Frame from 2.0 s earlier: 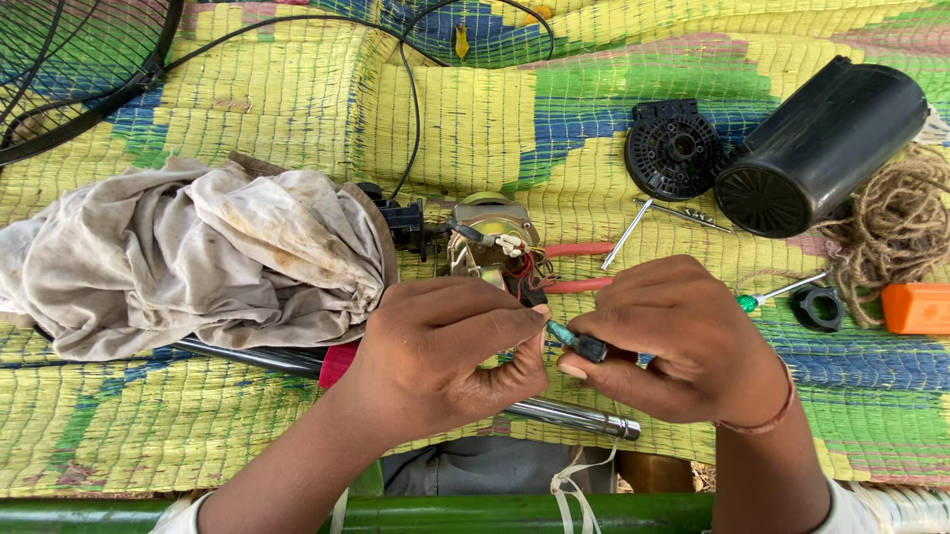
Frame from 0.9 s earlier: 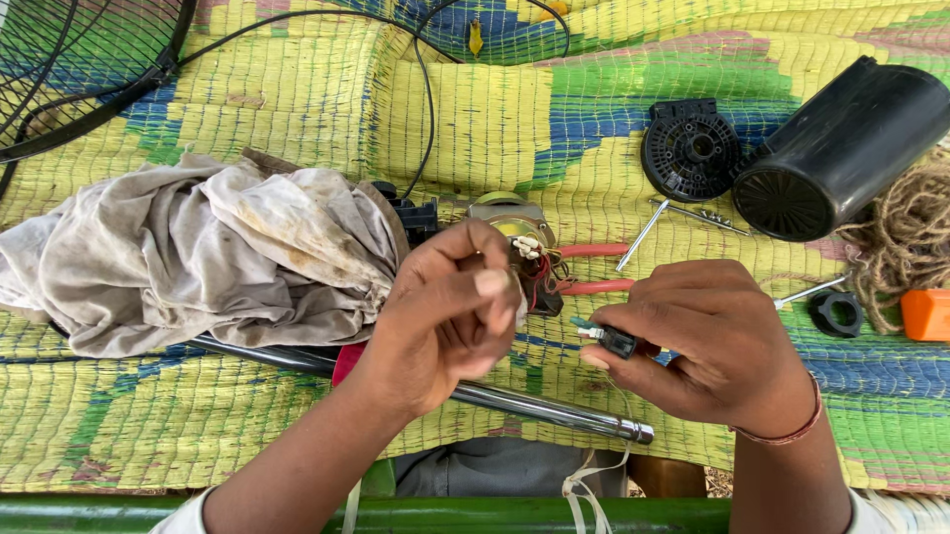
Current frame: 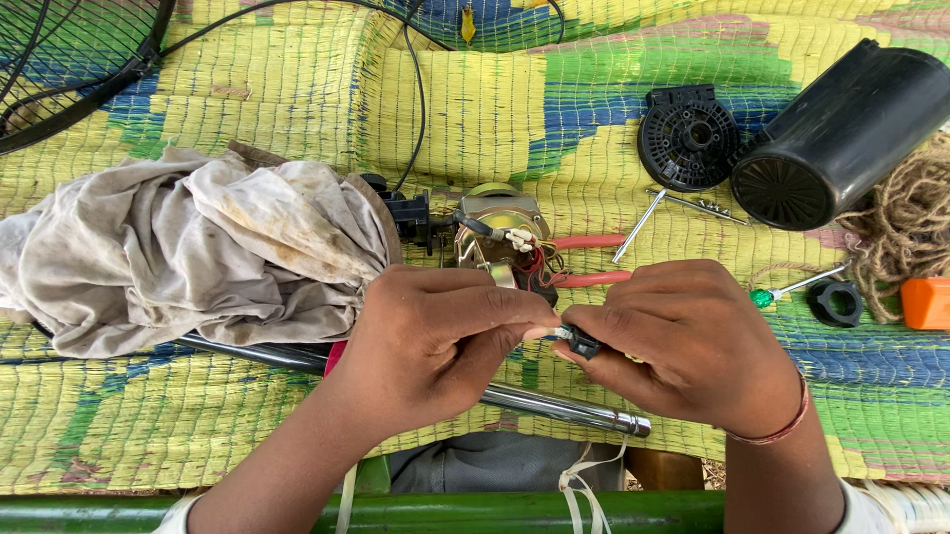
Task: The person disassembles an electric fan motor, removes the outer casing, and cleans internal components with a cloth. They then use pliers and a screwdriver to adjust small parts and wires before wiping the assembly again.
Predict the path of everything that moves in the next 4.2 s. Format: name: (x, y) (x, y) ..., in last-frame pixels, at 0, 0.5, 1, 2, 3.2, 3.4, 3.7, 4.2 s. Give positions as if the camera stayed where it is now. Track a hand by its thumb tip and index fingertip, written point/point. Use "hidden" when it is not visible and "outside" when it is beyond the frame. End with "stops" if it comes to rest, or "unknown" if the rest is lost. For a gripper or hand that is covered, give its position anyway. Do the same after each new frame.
left hand: (521, 323)/(546, 311) (509, 321)/(539, 309) (527, 333)/(543, 316) (539, 327)/(546, 322) (536, 324)/(553, 338) (539, 330)/(550, 349) (535, 324)/(545, 337) (527, 303)/(541, 304)
right hand: (567, 358)/(574, 318) (559, 351)/(573, 324) (578, 392)/(571, 353) (601, 356)/(582, 365) (610, 370)/(597, 326) (614, 378)/(597, 330) (598, 391)/(591, 326) (583, 350)/(546, 336)

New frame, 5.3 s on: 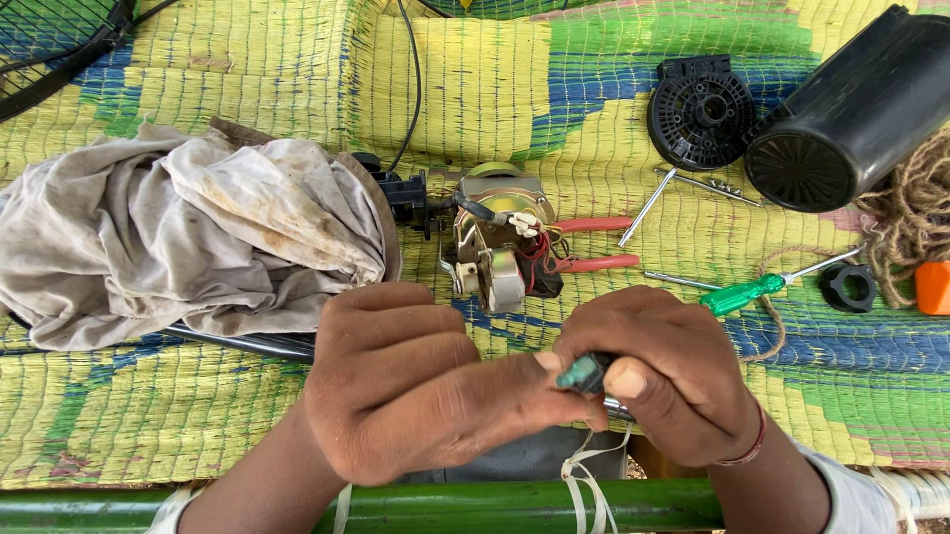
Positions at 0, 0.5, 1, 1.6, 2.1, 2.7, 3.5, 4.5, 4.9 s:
small black switch with teal-sleeved leads: (586, 372) (579, 361) (555, 346) (576, 293) (578, 278) (573, 310) (579, 317) (574, 324) (562, 318)
left hand: (589, 432)/(549, 354) (545, 374)/(548, 335) (531, 317)/(520, 310) (523, 296)/(526, 268) (521, 291)/(524, 260) (530, 302)/(526, 275) (533, 311)/(532, 281) (527, 326)/(544, 291) (530, 296)/(541, 288)
right hand: (627, 367)/(561, 355) (599, 369)/(555, 353) (563, 359)/(561, 334) (566, 300)/(580, 271) (555, 294)/(572, 268) (558, 314)/(576, 281) (563, 321)/(587, 292) (558, 335)/(573, 297) (548, 333)/(563, 304)

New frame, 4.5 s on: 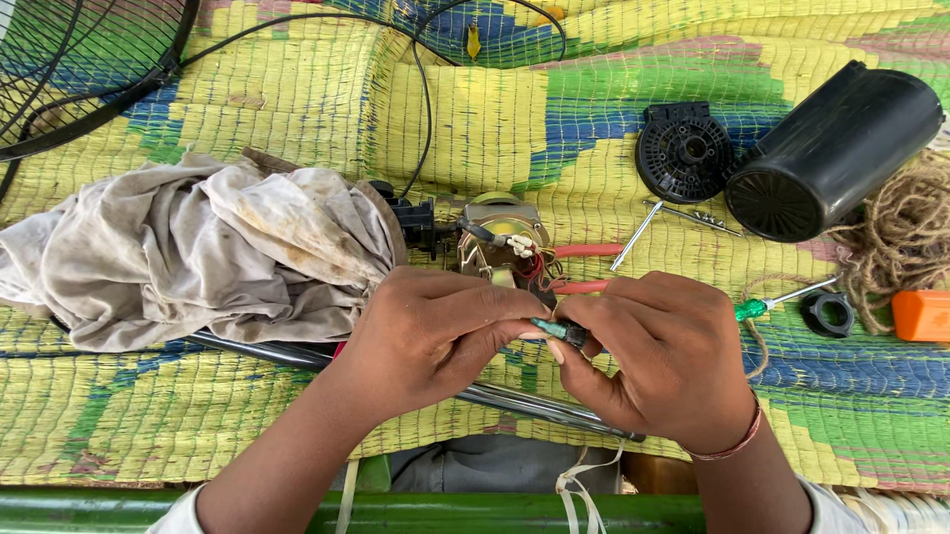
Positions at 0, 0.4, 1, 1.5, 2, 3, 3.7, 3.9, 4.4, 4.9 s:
small black switch with teal-sleeved leads: (567, 332) (556, 329) (515, 356) (529, 268) (570, 253) (574, 248) (514, 291) (523, 283) (513, 294) (535, 303)
left hand: (525, 334)/(539, 301) (527, 309)/(537, 302) (429, 224)/(437, 214) (523, 285)/(518, 255) (451, 226)/(454, 239) (409, 188)/(477, 204) (519, 306)/(517, 290) (510, 300)/(517, 277) (511, 306)/(523, 283) (522, 322)/(528, 293)
right hand: (553, 344)/(566, 308) (544, 342)/(557, 315) (516, 329)/(544, 315) (530, 298)/(546, 298) (580, 251)/(590, 233) (577, 274)/(589, 243) (527, 308)/(533, 273) (540, 302)/(545, 266) (543, 302)/(540, 283) (560, 298)/(571, 298)

